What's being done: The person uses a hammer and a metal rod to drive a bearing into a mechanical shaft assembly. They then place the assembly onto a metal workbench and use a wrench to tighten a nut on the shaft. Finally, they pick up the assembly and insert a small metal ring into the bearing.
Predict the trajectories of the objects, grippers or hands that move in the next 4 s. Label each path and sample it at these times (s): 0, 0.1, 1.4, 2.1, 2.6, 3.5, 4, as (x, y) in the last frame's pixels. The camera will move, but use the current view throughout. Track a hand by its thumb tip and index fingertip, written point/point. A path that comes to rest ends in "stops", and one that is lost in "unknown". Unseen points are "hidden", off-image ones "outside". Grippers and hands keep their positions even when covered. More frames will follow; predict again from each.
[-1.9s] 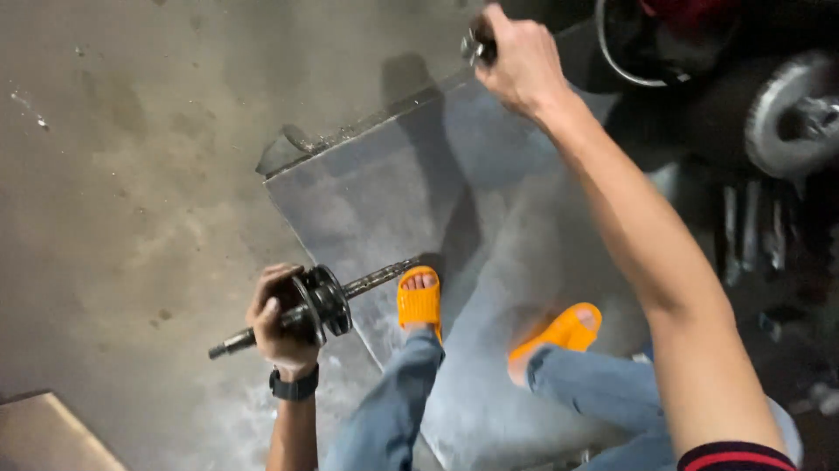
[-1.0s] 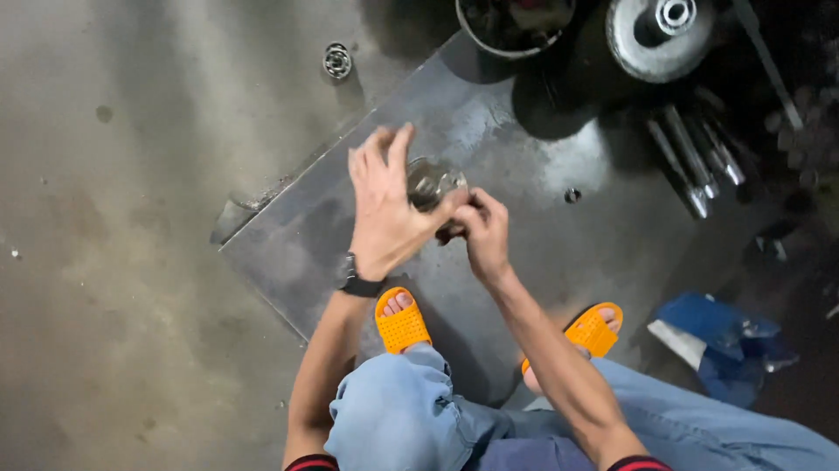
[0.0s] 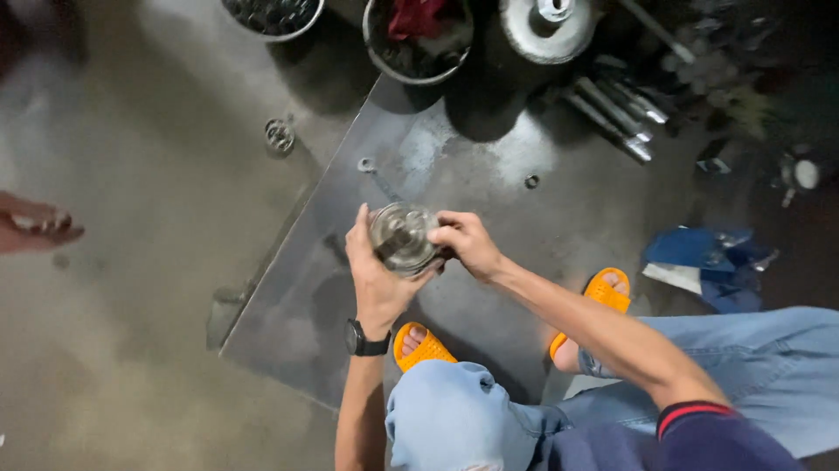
crankshaft with connecting rod: (404, 238) (402, 235) (388, 272) (416, 261) (410, 264) (411, 272) (408, 274)
shiny ball bearing: (554, 5) (554, 5) (545, 126) (440, 230) (403, 264) (403, 274) (401, 277)
T-shaped steel hammer: hidden hidden hidden hidden hidden (556, 124) (554, 145)
left hand: (439, 264)/(359, 208) (438, 258)/(356, 205) (415, 280)/(339, 261) (444, 273)/(377, 238) (436, 276)/(370, 243) (433, 283)/(378, 254) (432, 282)/(370, 257)
right hand: (427, 235)/(433, 240) (423, 234)/(434, 239) (576, 116)/(544, 124) (435, 274)/(421, 195) (544, 174)/(545, 145) (554, 145)/(571, 129) (618, 120)/(622, 115)

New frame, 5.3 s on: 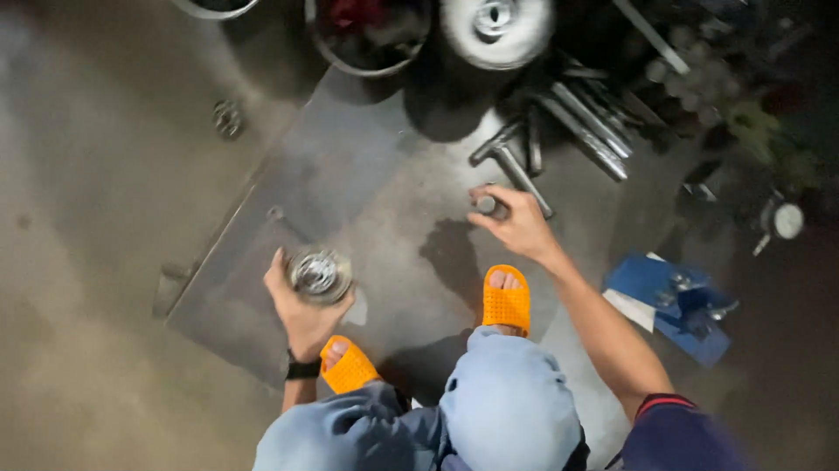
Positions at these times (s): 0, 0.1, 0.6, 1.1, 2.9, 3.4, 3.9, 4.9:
crankshaft with connecting rod: (320, 276) (319, 278) (315, 265) (326, 259) (324, 261) (311, 257) (320, 261) (314, 275)
T-shaped steel hammer: (507, 160) (507, 160) (507, 160) (507, 160) hidden hidden hidden (491, 132)
steel driver rod with capped end: (489, 205) (480, 180) (372, 199) (318, 289) (371, 229) (358, 224) (367, 227) (351, 251)
left hand: (354, 289)/(278, 253) (354, 289)/(277, 256) (346, 278)/(273, 241) (375, 290)/(296, 247) (351, 274)/(291, 237) (342, 271)/(279, 236) (346, 273)/(279, 233) (343, 289)/(280, 251)
right hand: (476, 215)/(480, 199) (457, 200)/(456, 184) (311, 242)/(315, 211) (306, 316)/(284, 282) unknown

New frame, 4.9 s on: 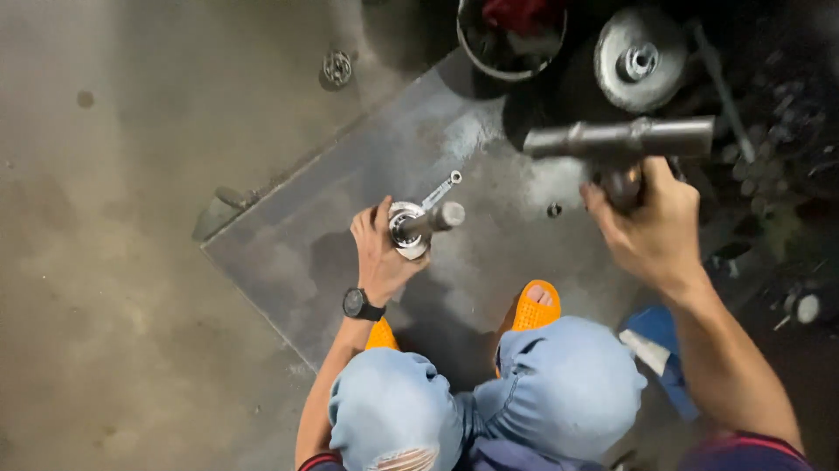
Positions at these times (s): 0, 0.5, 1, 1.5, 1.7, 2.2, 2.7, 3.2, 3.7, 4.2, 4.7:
crankshaft with connecting rod: (408, 230) (393, 249) (437, 243) (409, 253) (410, 251) (417, 244) (417, 246) (417, 250) (373, 271) (361, 277) (390, 250)
shiny ball bearing: (406, 232) (388, 249) (436, 244) (405, 253) (408, 252) (414, 244) (417, 248) (417, 253) (369, 273) (357, 280) (388, 252)
T-shaped steel hammer: (621, 150) (478, 176) (474, 186) stops
steel driver rod with capped end: (434, 221) (391, 246) (627, 210) (585, 199) stops
small metal ring nut: (554, 209) (554, 209) (554, 211) (554, 212) (539, 213) (477, 217) (431, 247) (427, 254) (365, 278) (350, 285) (390, 252)
left hand: (424, 253)/(390, 197) (411, 267)/(373, 219) (448, 269)/(425, 207) (427, 273)/(388, 218) (429, 274)/(389, 218) (435, 266)/(393, 209) (437, 269)/(398, 210) (435, 275)/(399, 217) (401, 292)/(340, 240) (394, 294)/(321, 253) (415, 275)/(354, 220)
right hand: (581, 195)/(616, 181) (478, 215)/(488, 188) (608, 198)/(611, 198) (562, 217)/(572, 204) (554, 221)/(562, 212) (478, 236)/(482, 213) (430, 264)/(425, 230) (423, 271)/(428, 240) (409, 175)/(399, 188) (390, 186)/(398, 200) (407, 266)/(387, 224)

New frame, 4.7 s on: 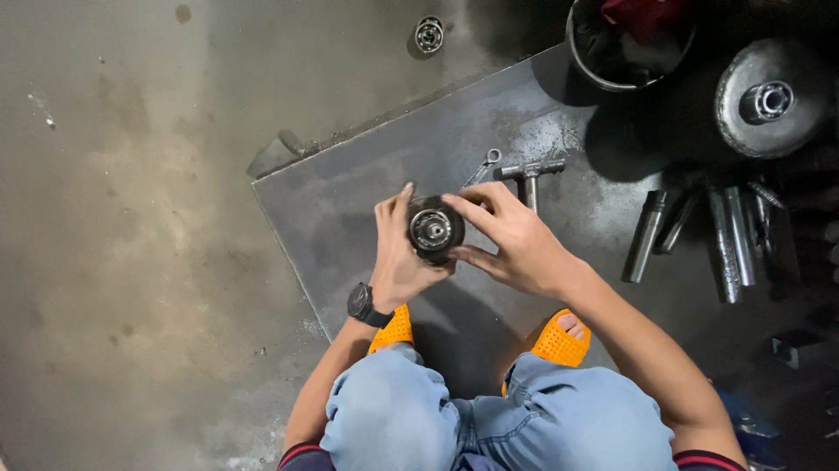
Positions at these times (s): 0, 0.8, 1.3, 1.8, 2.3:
crankshaft with connecting rod: (435, 228) (455, 242) (447, 233) (441, 230) (338, 28)
shiny ball bearing: (433, 229) (451, 244) (444, 236) (437, 230) (309, 27)
small metal ring nut: (434, 230) (460, 246) (452, 238) (433, 228) hidden
left hand: (453, 260)/(409, 186) (470, 271)/(442, 200) (464, 265)/(429, 198) (463, 258)/(431, 195) (322, 20)/outside
right hand: (452, 247)/(446, 198) (456, 260)/(459, 236) (434, 254)/(456, 229) (496, 228)/(500, 219) (559, 273)/(555, 275)

